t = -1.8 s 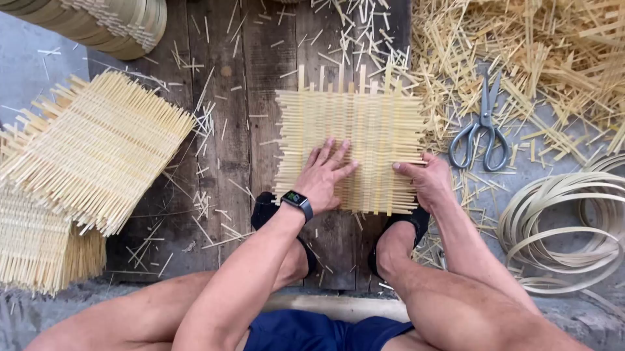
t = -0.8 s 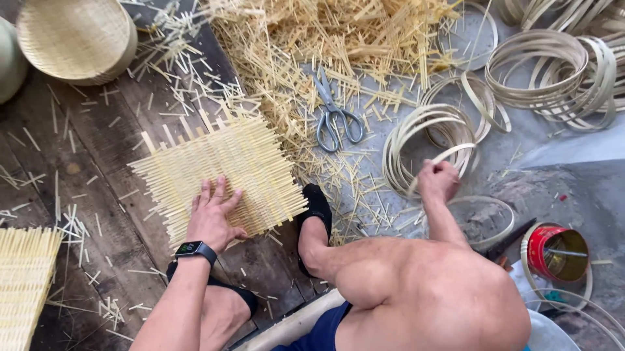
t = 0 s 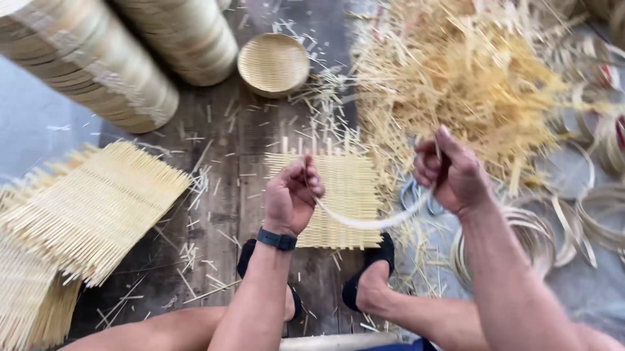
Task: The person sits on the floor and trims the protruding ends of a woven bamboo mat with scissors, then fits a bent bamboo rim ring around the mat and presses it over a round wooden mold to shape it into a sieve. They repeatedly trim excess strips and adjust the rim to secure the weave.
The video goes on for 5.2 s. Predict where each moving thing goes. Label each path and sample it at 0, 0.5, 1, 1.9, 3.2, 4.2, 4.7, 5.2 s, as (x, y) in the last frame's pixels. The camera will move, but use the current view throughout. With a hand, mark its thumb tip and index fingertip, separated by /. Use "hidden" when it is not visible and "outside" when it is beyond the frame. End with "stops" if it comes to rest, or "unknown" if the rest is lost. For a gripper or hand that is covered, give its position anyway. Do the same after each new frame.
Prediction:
woven bamboo mat (first sieve): (327, 198) (327, 198) (327, 198) (327, 198) (326, 179) (328, 194) (333, 154) (331, 173)
bamboo rim ring: (373, 180) (352, 181) (322, 206) (321, 205) (327, 198) (327, 208) (327, 165) (320, 183)
round wooden mold: hidden hidden hidden hidden hidden hidden (328, 159) (320, 181)
left hand: (294, 157)/(308, 155) (292, 171)/(299, 185) (281, 202)/(278, 197) (284, 207)/(281, 202) (319, 165)/(323, 160) (325, 163)/(319, 175) (333, 179)/(338, 166) (335, 191)/(310, 160)
right hand: (440, 132)/(413, 152) (419, 167)/(395, 180) (360, 202)/(365, 196) (359, 200)/(364, 195) (298, 236)/(302, 202) (342, 168)/(339, 172) (453, 187)/(455, 189) (411, 215)/(431, 207)

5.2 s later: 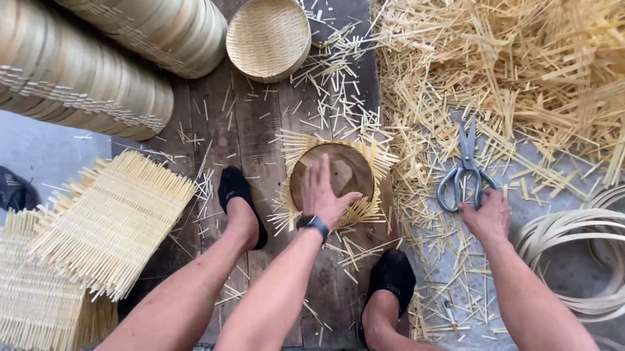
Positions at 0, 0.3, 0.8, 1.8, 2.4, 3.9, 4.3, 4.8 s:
woven bamboo mat (first sieve): (333, 181) (349, 192) (347, 195) (351, 201) (346, 193) (350, 195) (353, 199) (347, 200)
bamboo rim ring: (333, 181) (349, 190) (347, 194) (351, 200) (347, 194) (352, 195) (355, 199) (347, 202)
round wooden mold: (333, 178) (349, 188) (348, 192) (351, 199) (348, 192) (352, 195) (355, 200) (348, 202)
gray metal scissors: (468, 168) (467, 187) (431, 222) (401, 185) (415, 189) (398, 183) (410, 185) (414, 191)
woven bamboo offcut strip: hidden hidden hidden hidden hidden (403, 170) (436, 192) (445, 197)
left hand: (352, 189)/(320, 155) (363, 210)/(360, 167) (382, 214)/(360, 177) (368, 228)/(375, 199) (366, 222)/(353, 179) (379, 212)/(359, 188) (373, 229)/(370, 201) (353, 240)/(367, 206)
right hand: (460, 204)/(491, 192) (453, 219)/(482, 206) (423, 234)/(447, 221) (418, 195)/(434, 192) (435, 199)/(442, 194) (409, 198)/(430, 175) (425, 202)/(434, 189) (423, 201)/(437, 197)

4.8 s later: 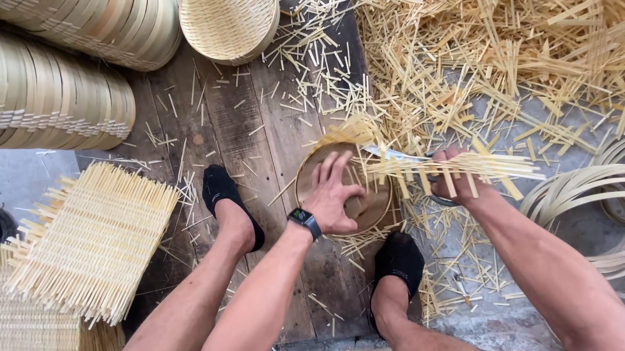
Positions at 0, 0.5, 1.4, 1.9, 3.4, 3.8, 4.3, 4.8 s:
woven bamboo mat (first sieve): (344, 185) (341, 183) (343, 189) (354, 195) (357, 182) (360, 182) (360, 199) (328, 185)
bamboo rim ring: (344, 187) (341, 183) (343, 189) (354, 195) (357, 182) (360, 182) (360, 199) (328, 185)
round wooden mold: (345, 187) (342, 183) (345, 189) (353, 196) (358, 182) (361, 181) (360, 198) (447, 185)
gray metal scissors: (415, 164) (412, 161) (429, 151) (467, 135) stops
woven bamboo offcut strip: (449, 167) (458, 169) (495, 168) (463, 193) (418, 128) stops
left hand: (356, 226)/(366, 189) (352, 199)/(345, 153) (340, 211)/(366, 175) (318, 154)/(315, 159) (336, 213)/(338, 210) (335, 211)/(328, 201) (310, 183)/(319, 179) (288, 214)/(292, 207)
right hand: (426, 171)/(441, 166) (431, 164)/(440, 158) (444, 161)/(459, 158) (403, 188)/(410, 176) (389, 207)/(386, 209) (403, 204)/(428, 190) (357, 217)/(376, 182) (463, 202)/(455, 175)

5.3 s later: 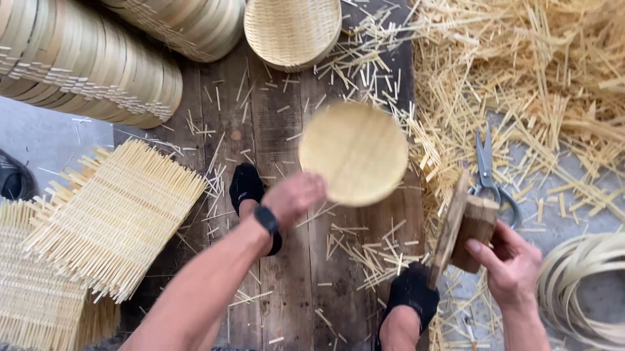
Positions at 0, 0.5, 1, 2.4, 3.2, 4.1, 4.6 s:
woven bamboo mat (first sieve): (353, 154) (272, 2) (275, 95) stops
bamboo rim ring: (353, 154) (272, 2) (275, 95) stops
round wooden mold: (463, 229) (477, 244) (392, 205) hidden hidden hidden hidden
woven bamboo mat (second sieve): (117, 218) (117, 218) (117, 218) (354, 215) (358, 210) stops
left hand: (315, 188)/(327, 187) (277, 73)/(291, 65) (239, 162)/(232, 129) (310, 219)/(276, 189) (304, 194)/(269, 176) (347, 208)/(332, 189) (376, 226)/(367, 206)
right hand: (474, 244)/(483, 215) (485, 258)/(496, 230) (420, 218)/(407, 207) (400, 222)/(403, 208) (616, 281)/outside outside outside

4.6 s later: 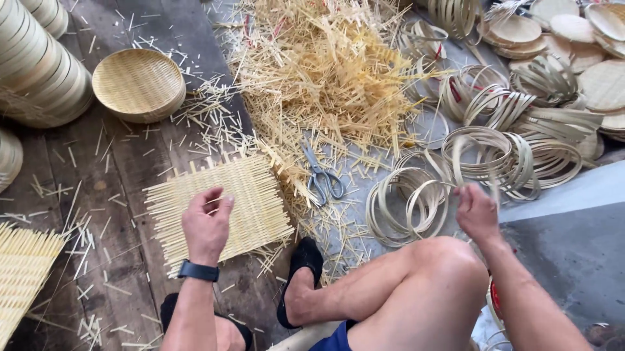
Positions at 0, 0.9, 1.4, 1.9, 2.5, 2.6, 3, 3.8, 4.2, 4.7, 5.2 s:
woven bamboo mat (second sieve): (220, 210) (220, 210) (220, 210) (220, 210) (220, 210) (220, 210) (220, 210) (220, 210) (222, 214) (225, 217) (227, 230)
bamboo rim ring: (474, 175) (330, 265) (302, 241) (265, 225) (221, 222) (219, 227) (223, 225) (227, 226) (224, 221) (225, 223) (227, 231)
left hand: (230, 197)/(220, 190) (259, 179)/(295, 218) (248, 185)/(254, 215) (203, 200)/(204, 218) (171, 235)/(165, 234) (173, 244)/(167, 242) (176, 240)/(173, 235) (182, 241)/(177, 234) (195, 199)/(190, 190) (207, 191)/(210, 188) (210, 195)/(209, 207)
right hand: (461, 191)/(459, 193) (288, 221)/(293, 213) (273, 205)/(285, 190) (303, 171)/(309, 189) (261, 203)/(264, 197) (259, 209)/(261, 202) (262, 209)/(264, 203) (266, 206)/(267, 203) (217, 266)/(211, 226) (222, 248)/(208, 234) (227, 187)/(225, 193)

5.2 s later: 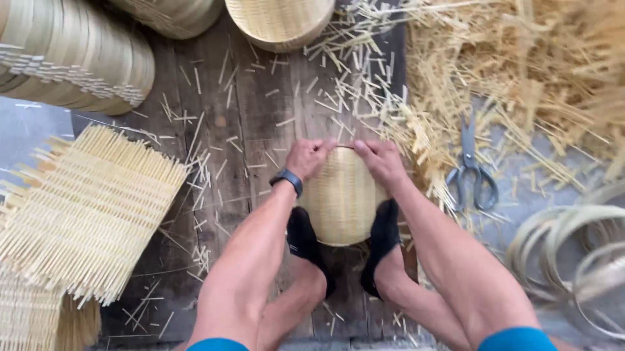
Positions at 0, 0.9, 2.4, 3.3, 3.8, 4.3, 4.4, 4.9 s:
round wooden mold: hidden (363, 197) (355, 181) (359, 187) (352, 189) (349, 185) (355, 192) (356, 195)
gray metal scissors: (470, 164) (470, 164) (471, 171) (416, 168) (416, 171) (412, 169) (411, 172) (408, 172)
woven bamboo mat (second sieve): (341, 195) (384, 213) (363, 176) (359, 183) (351, 184) (346, 180) (352, 187) (352, 190)
bamboo rim ring: (341, 196) (363, 198) (355, 182) (359, 188) (352, 190) (349, 185) (355, 192) (356, 195)
left hand: (334, 151)/(328, 161) (316, 217)/(321, 209) (361, 197)/(360, 157) (358, 206)/(367, 162) (354, 205)/(367, 172) (377, 205)/(369, 175) (378, 222)/(382, 192) (365, 231)/(379, 205)
right hand: (355, 148)/(350, 151) (535, 253)/(536, 242) (457, 185)/(475, 196) (438, 176)/(449, 175) (424, 181)/(442, 171) (422, 187)/(440, 179) (414, 188)/(438, 172) (431, 184)/(438, 175)

